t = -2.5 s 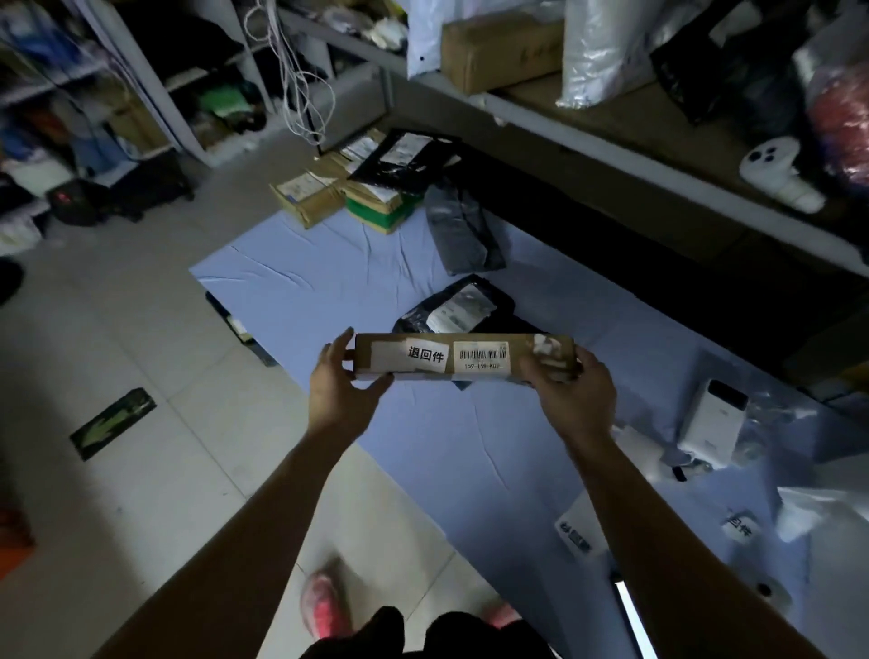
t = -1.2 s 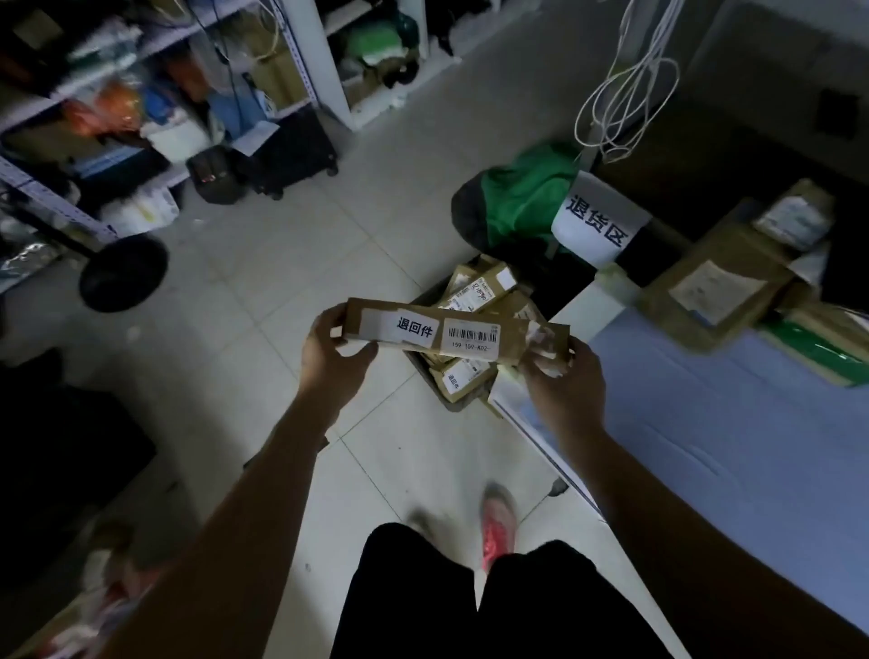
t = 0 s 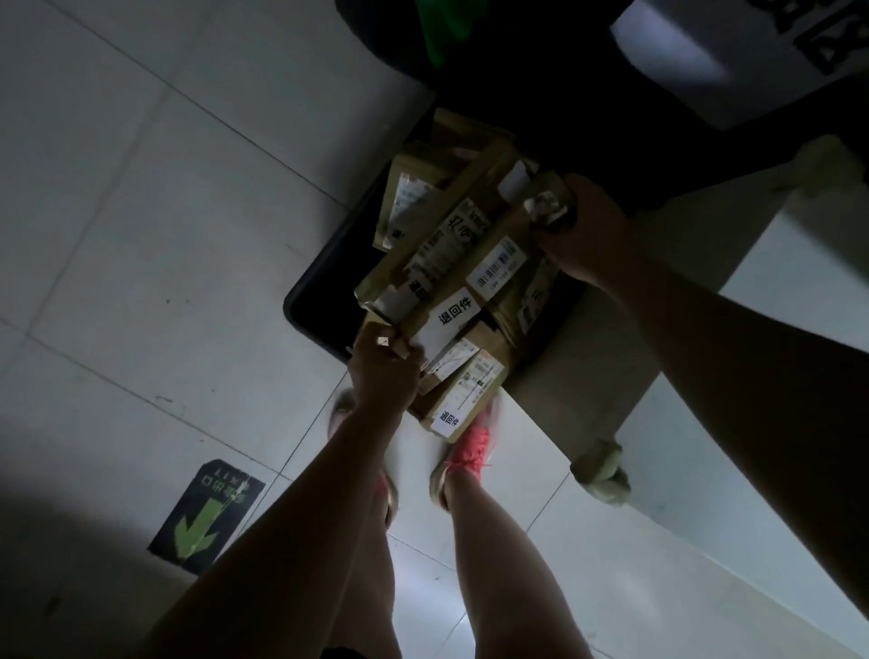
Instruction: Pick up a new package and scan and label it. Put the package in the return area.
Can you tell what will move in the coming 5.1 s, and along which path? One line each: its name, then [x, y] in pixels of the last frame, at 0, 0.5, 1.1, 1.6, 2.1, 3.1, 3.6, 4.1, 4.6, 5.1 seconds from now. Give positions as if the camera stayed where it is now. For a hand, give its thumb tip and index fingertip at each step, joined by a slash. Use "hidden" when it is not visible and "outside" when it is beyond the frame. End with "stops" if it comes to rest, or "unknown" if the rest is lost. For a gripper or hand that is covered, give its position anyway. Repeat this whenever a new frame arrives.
long narrow cardboard box: [471, 281] [505, 319] [505, 319] [505, 319] [505, 319] hidden hidden hidden hidden hidden
left hand: [419, 347]/[406, 334] [427, 332]/[398, 283] unknown
right hand: [526, 232]/[552, 189] [619, 294]/[632, 260] unknown

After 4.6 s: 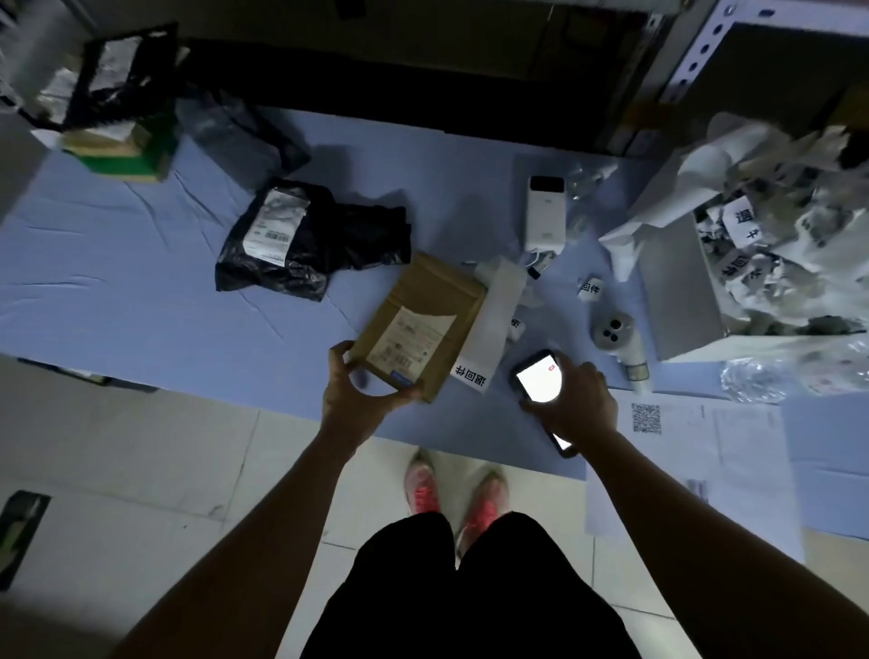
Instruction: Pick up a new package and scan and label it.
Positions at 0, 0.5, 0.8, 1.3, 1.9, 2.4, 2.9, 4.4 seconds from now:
flat wide cardboard box: [418, 327] [408, 300] [388, 283] [398, 285] [434, 274] stops
black handheld phone scanner: [550, 398] [525, 362] [509, 357] [528, 371] [567, 390] stops
strip of white return labels: [489, 329] [489, 329] [489, 329] [489, 329] [489, 329] [499, 324] [503, 263] [499, 280]
left hand: [419, 392]/[363, 347] [405, 368]/[354, 323] [392, 351]/[337, 305] [409, 344]/[358, 316] [482, 336]/[461, 324] [482, 358]/[477, 359] [485, 246]/[475, 226] [476, 246]/[482, 252]
right hand: [516, 399]/[551, 354] [495, 385]/[504, 311] [490, 389]/[491, 306] [494, 387]/[516, 320] [536, 383]/[576, 352] [517, 342]/[535, 323] [509, 268]/[510, 247] [481, 248]/[483, 257]

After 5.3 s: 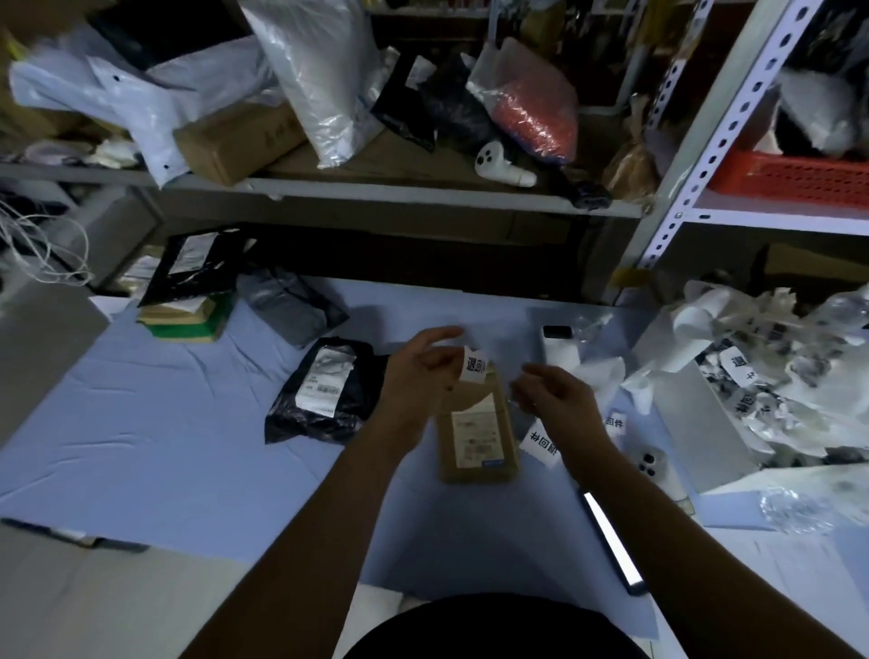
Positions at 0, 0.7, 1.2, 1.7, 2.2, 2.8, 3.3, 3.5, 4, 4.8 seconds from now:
flat wide cardboard box: [475, 428] [475, 428] [475, 428] [470, 416] [400, 425] outside outside outside outside [117, 404]
strip of white return labels: [563, 414] [580, 428] stops
white return sticker: [472, 364] [447, 357] [465, 403] [471, 405] [402, 411] outside outside outside outside [119, 398]
left hand: [460, 362]/[464, 332] [424, 357]/[421, 337] [448, 401]/[458, 400] [449, 421]/[444, 422] [381, 445]/[370, 416] outside outside outside outside [97, 423]/[106, 409]
right hand: [521, 379]/[521, 372] [468, 360]/[477, 346] [480, 400]/[473, 407] [493, 421]/[500, 420] [415, 444]/[420, 431] [30, 658]/[47, 608] outside outside outside [92, 418]/[132, 406]

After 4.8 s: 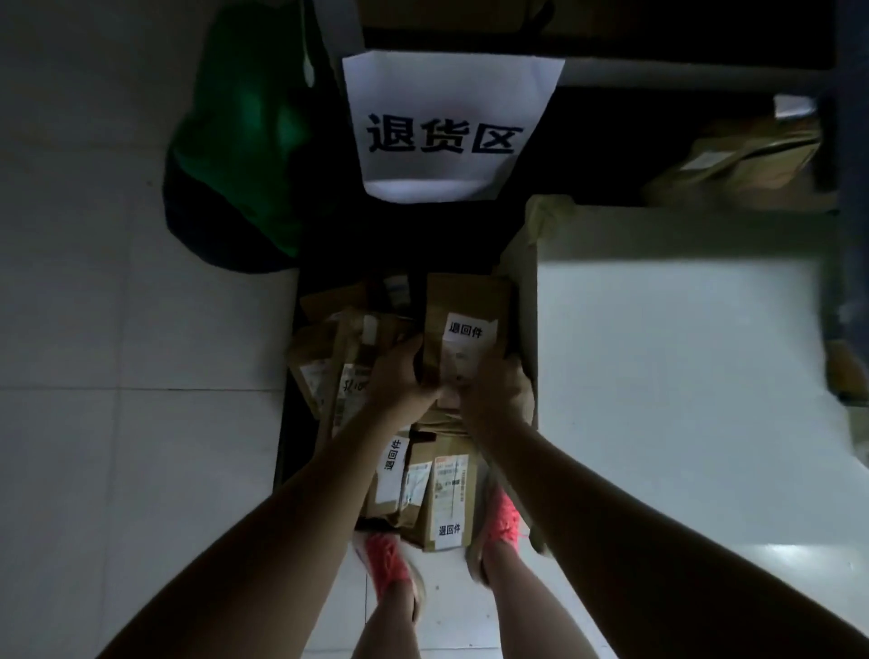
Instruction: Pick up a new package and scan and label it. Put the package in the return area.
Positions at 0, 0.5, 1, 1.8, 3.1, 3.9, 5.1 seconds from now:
white return sticker: [468, 330] [487, 330] hidden hidden hidden hidden hidden
left hand: [455, 390]/[445, 354] [402, 374]/[400, 316] unknown
right hand: [448, 384]/[502, 344] [480, 411]/[512, 338] unknown

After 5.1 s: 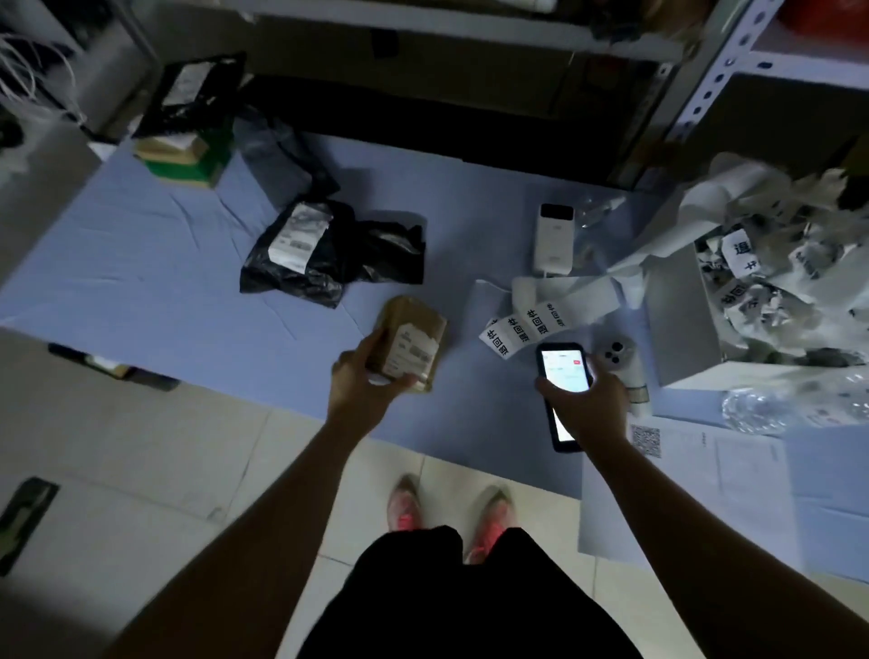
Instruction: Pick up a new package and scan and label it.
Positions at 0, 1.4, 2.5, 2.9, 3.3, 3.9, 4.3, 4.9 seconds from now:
small cardboard box: [409, 344] [376, 312] [387, 293] [437, 309] [435, 313] [413, 301] stops
black handheld phone scanner: [566, 394] [546, 397] [554, 383] [558, 402] [553, 406] [535, 376] stops
strip of white return labels: [539, 319] [539, 319] [539, 319] [539, 319] [539, 319] [513, 307] [511, 308] [546, 306]
left hand: [413, 383]/[382, 332] [388, 353]/[357, 295] [399, 339]/[366, 284] [434, 344]/[407, 308] [419, 333]/[401, 315] [481, 296]/[493, 283] [458, 294]/[472, 289] [423, 245]/[428, 234]
right hand: [536, 385]/[562, 372] [516, 421]/[534, 351] [528, 411]/[537, 345] [533, 424]/[549, 371] [525, 369]/[549, 362] [487, 293]/[481, 308] [468, 303]/[465, 305] [514, 297]/[560, 292]

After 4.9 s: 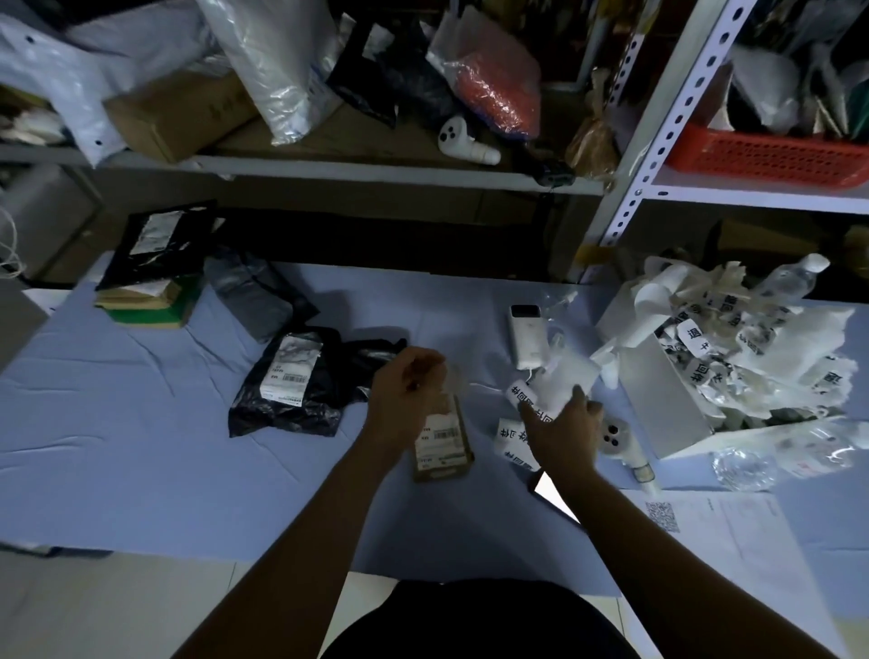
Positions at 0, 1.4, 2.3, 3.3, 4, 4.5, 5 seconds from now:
small cardboard box: [440, 438] [440, 438] [395, 422] outside outside [4, 456] [14, 438]
white return sticker: [441, 376] [431, 401] [389, 399] outside outside [17, 450] [33, 434]
left hand: [439, 372]/[445, 363] [415, 396]/[426, 395] [390, 435]/[370, 407] outside outside outside/[7, 455] outside/[11, 443]
right hand: [523, 403]/[560, 392] [434, 392]/[433, 395] [411, 427]/[406, 409] outside outside [1, 472]/[31, 460] outside/[24, 438]

